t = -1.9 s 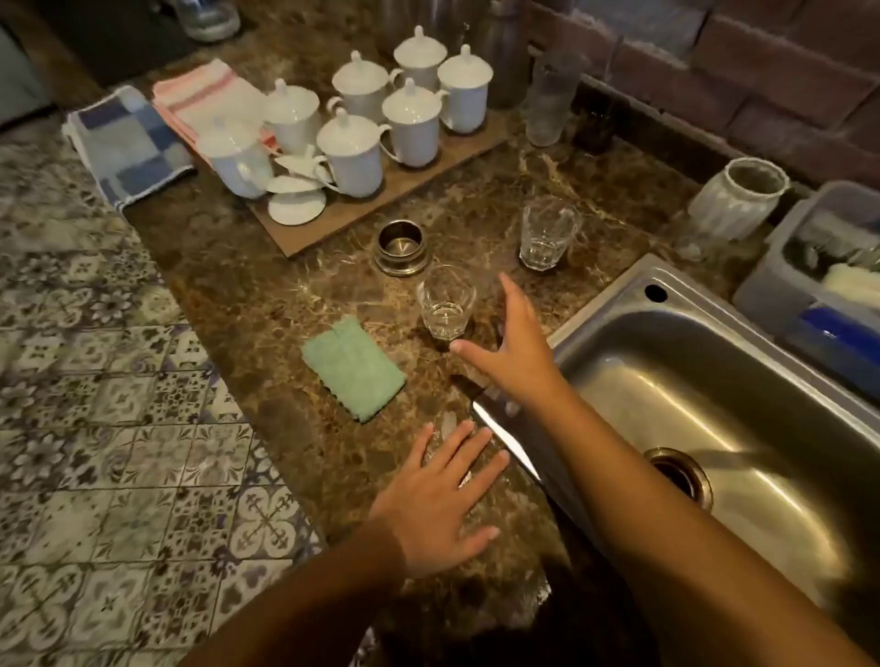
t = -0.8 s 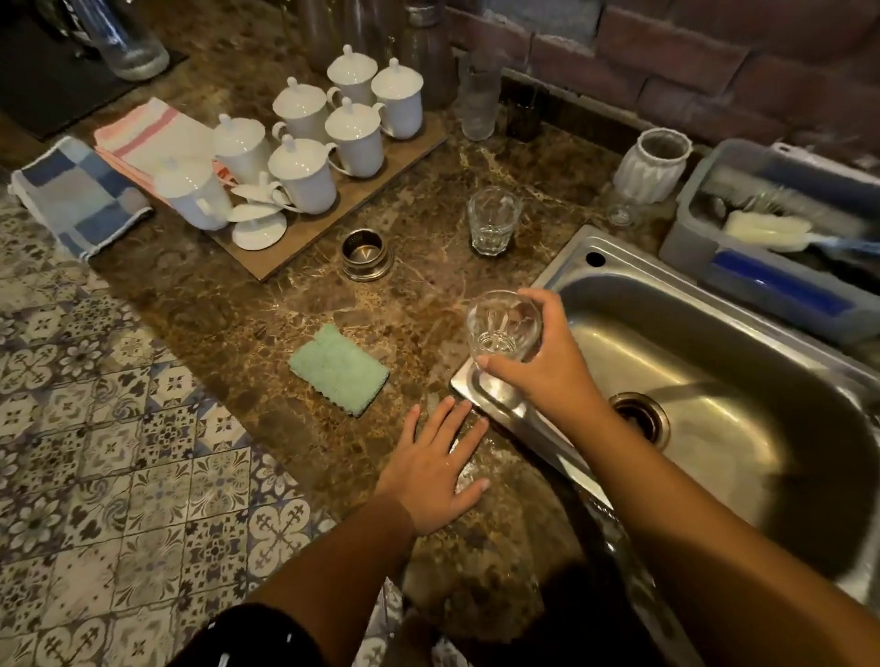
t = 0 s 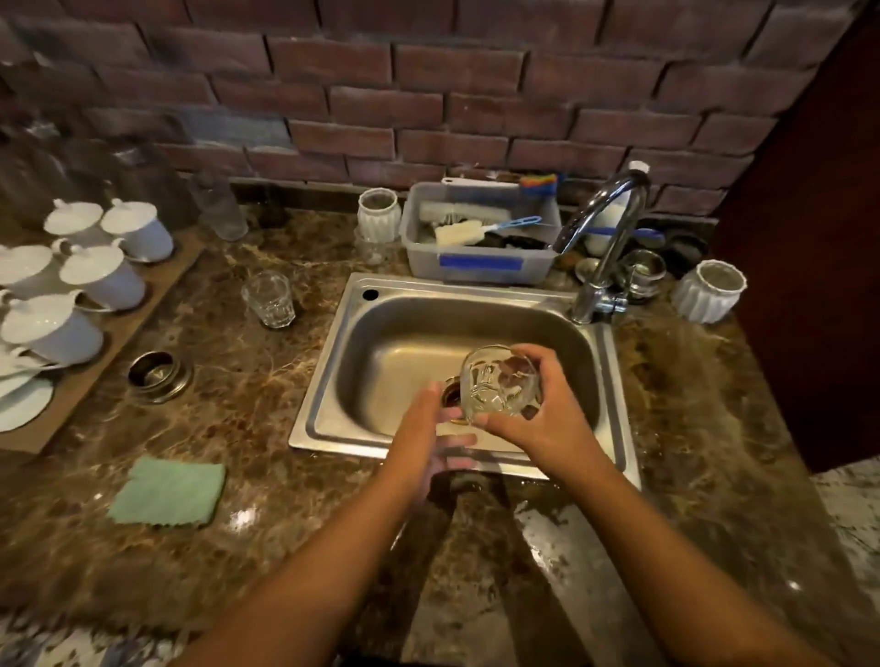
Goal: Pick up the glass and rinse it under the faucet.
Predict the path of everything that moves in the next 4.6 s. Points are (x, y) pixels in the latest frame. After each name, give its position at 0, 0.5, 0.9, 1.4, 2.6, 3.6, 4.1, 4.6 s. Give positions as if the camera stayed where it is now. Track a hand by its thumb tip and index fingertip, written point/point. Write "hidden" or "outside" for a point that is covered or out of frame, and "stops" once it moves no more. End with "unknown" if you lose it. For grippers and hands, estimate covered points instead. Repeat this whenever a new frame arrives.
clear faceted glass: (499, 385) (527, 356) (519, 334) (533, 319) (524, 328) (499, 327) (505, 312) (511, 313)
chrome faucet handle: (616, 298) (616, 298) (623, 290) (614, 302) (610, 300) (621, 279) stops
left hand: (437, 383)/(460, 390) (496, 331)/(537, 354) (500, 309)/(537, 337) (518, 296)/(554, 325) (511, 314)/(547, 329) (479, 306)/(502, 329) (498, 294)/(506, 316) (505, 301)/(519, 318)
right hand: (474, 422)/(507, 352) (521, 382)/(537, 315) (617, 286)/(634, 274) (632, 266)/(621, 276) (638, 272)/(613, 290) (488, 316)/(484, 324) (505, 333)/(488, 321) (503, 328)/(494, 335)

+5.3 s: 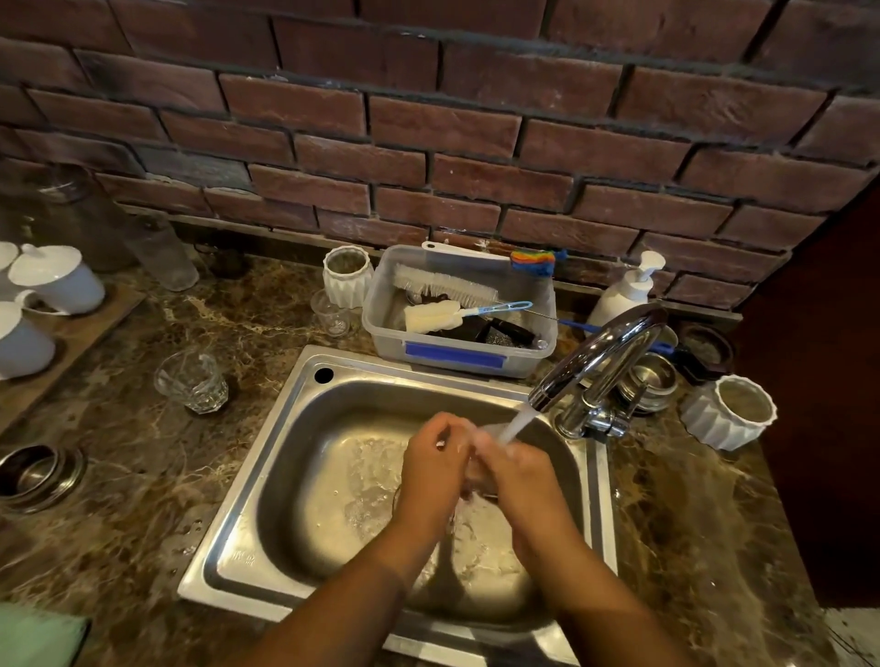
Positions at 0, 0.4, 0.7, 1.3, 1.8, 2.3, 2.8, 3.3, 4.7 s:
clear faceted glass: (480, 457) (483, 441) (489, 445) (481, 434) (486, 440) (481, 441) (484, 443) (478, 444) (479, 457)
left hand: (461, 423)/(476, 433) (463, 421)/(480, 434) (461, 408)/(479, 417) (466, 410)/(485, 418) (477, 420)/(487, 429) (458, 416)/(481, 426) (467, 411)/(488, 418) (460, 420)/(475, 432) (462, 416)/(473, 426)
right hand: (472, 435)/(459, 446) (469, 445)/(460, 470) (483, 420)/(470, 429) (473, 423)/(466, 437) (483, 416)/(481, 433) (466, 426)/(462, 440) (471, 414)/(477, 429) (457, 430)/(453, 451) (476, 449)/(457, 440)

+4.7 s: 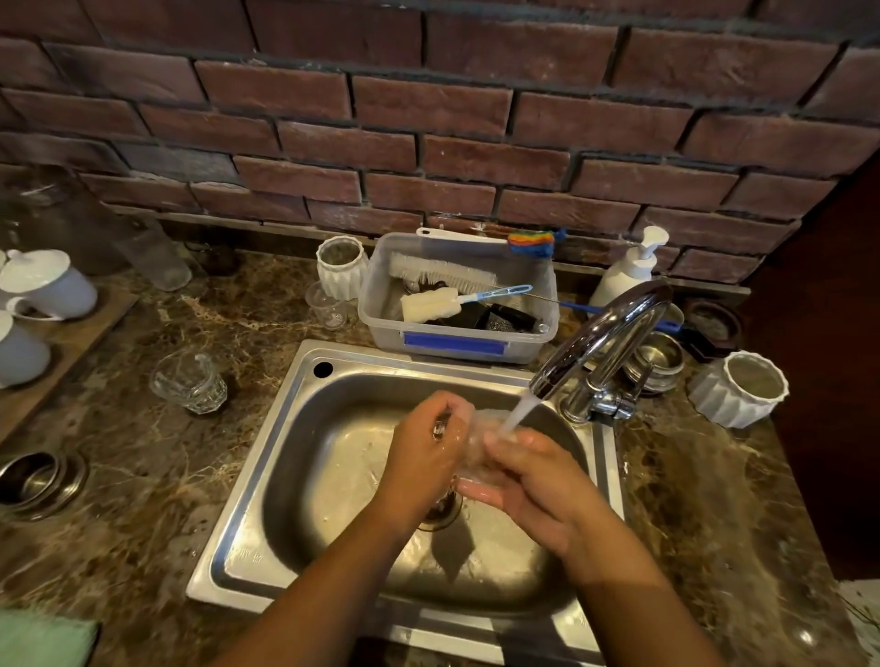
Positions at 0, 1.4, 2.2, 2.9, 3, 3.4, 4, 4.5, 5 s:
clear faceted glass: (483, 447) (459, 471) (468, 469) (498, 479) (485, 465) (483, 482) (485, 473) (485, 469) (484, 461)
left hand: (464, 406)/(475, 415) (463, 419)/(494, 452) (453, 436)/(487, 448) (484, 423)/(529, 450) (467, 418)/(511, 440) (476, 427)/(514, 454) (467, 428)/(510, 457) (497, 409)/(512, 442) (467, 420)/(505, 449)
right hand: (478, 440)/(459, 430) (447, 486)/(445, 496) (446, 470)/(454, 486) (482, 413)/(481, 427) (473, 414)/(466, 416) (465, 438)/(472, 412) (485, 407)/(478, 433) (481, 408)/(476, 422) (501, 413)/(484, 417)

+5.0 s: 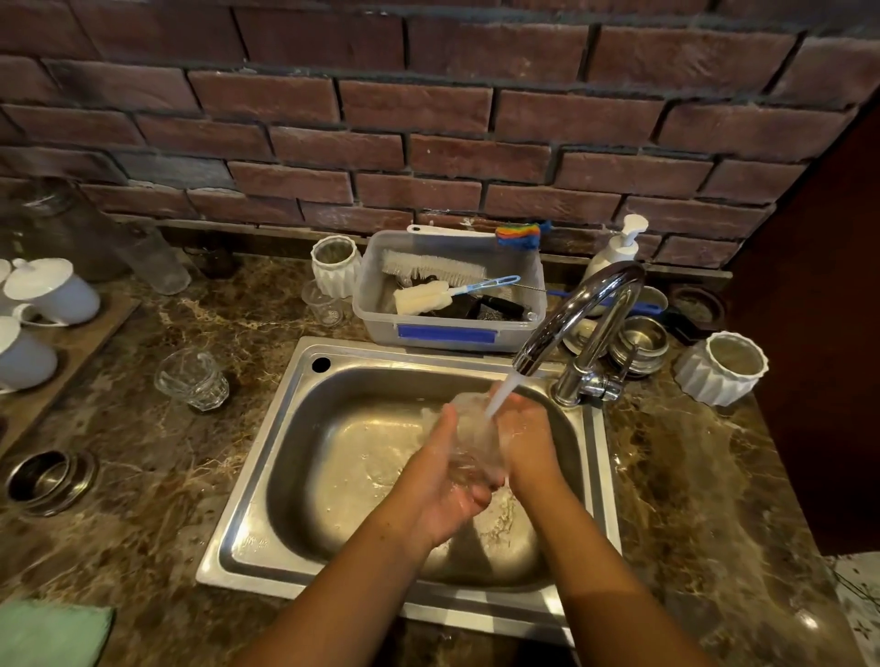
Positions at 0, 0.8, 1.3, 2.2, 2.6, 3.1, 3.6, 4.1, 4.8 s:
left hand: (458, 402)/(495, 429) (468, 414)/(504, 435) (469, 409)/(506, 436) (469, 402)/(493, 416) (457, 408)/(498, 433) (476, 408)/(500, 430) (470, 415)/(506, 439) (458, 421)/(507, 451) (460, 413)/(492, 430)
right hand: (490, 395)/(475, 399) (480, 386)/(476, 414) (470, 386)/(472, 404) (468, 400)/(465, 399) (481, 388)/(473, 401) (483, 374)/(477, 387) (509, 388)/(494, 405) (472, 380)/(473, 403) (449, 404)/(452, 399)

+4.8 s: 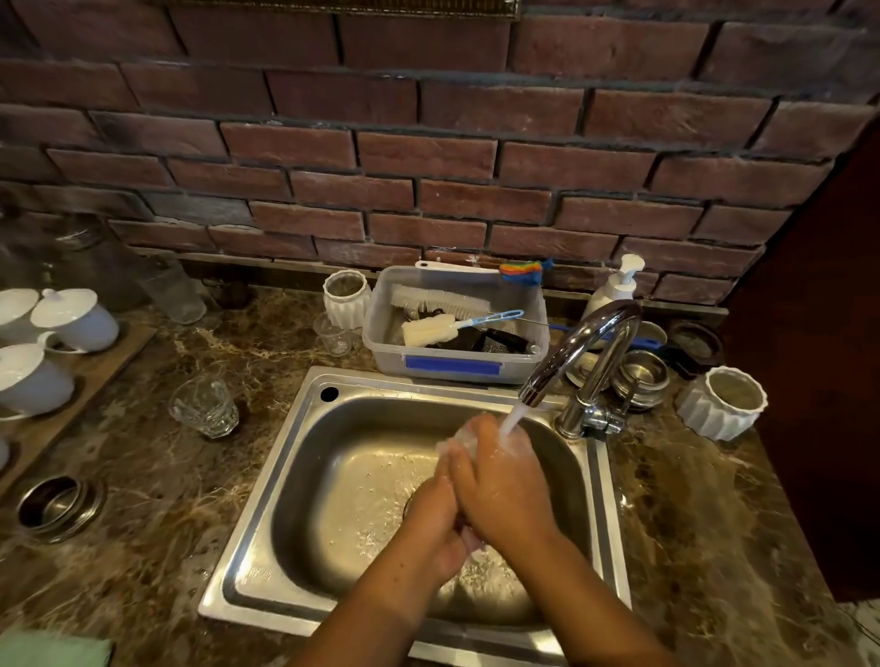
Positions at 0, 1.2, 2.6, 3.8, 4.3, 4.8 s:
clear faceted glass: (467, 474) (467, 472) (482, 483) (482, 570) (490, 572) (549, 575)
left hand: (467, 443)/(498, 461) (461, 438)/(493, 452) (477, 444)/(508, 465) (472, 533)/(500, 564) (482, 524)/(501, 554) (568, 570)/(561, 539)
right hand: (457, 434)/(459, 429) (444, 437)/(451, 419) (479, 411)/(480, 446) (493, 524)/(461, 553) (492, 517)/(474, 553) (568, 560)/(548, 543)

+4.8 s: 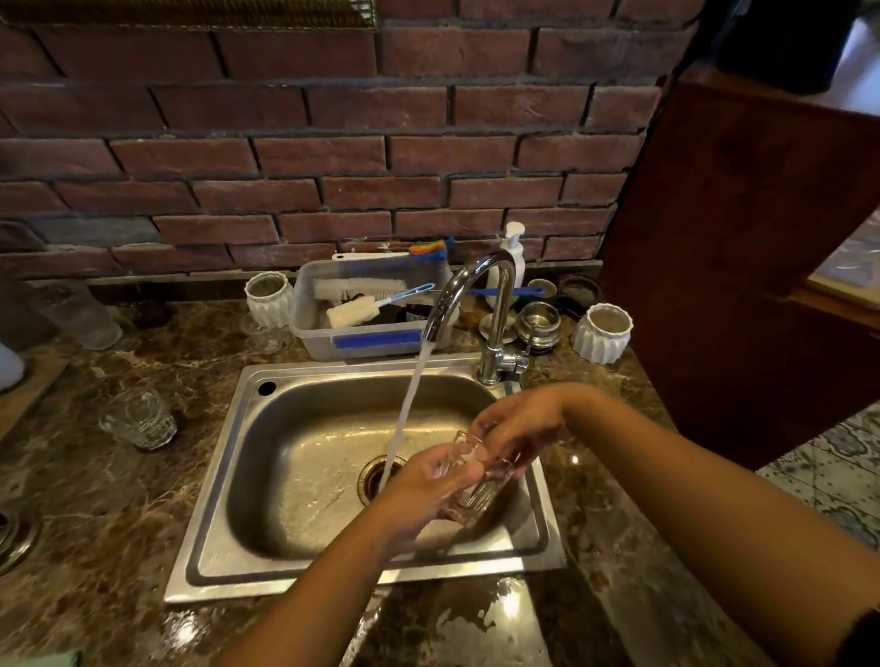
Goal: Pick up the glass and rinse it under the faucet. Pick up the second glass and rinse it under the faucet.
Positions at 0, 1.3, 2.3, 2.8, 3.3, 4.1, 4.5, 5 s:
clear faceted glass: (474, 480) (567, 410) (557, 407) stops
clear faceted glass: (140, 418) (140, 418) (140, 418) (140, 418) (137, 423) (217, 430) (334, 463) (420, 468)
left hand: (482, 464)/(478, 448) (469, 588)/(443, 548) (355, 590)/(342, 554) (267, 594)/(260, 562) (274, 598)/(265, 556) (270, 586)/(265, 535) (282, 584)/(278, 554) (452, 513)/(420, 450)
right hand: (481, 456)/(469, 453) (576, 427)/(552, 376) (434, 516)/(434, 480) (188, 519)/(190, 467) (130, 443)/(108, 384) (199, 467)/(186, 419) (315, 497)/(291, 439) (411, 497)/(388, 420)

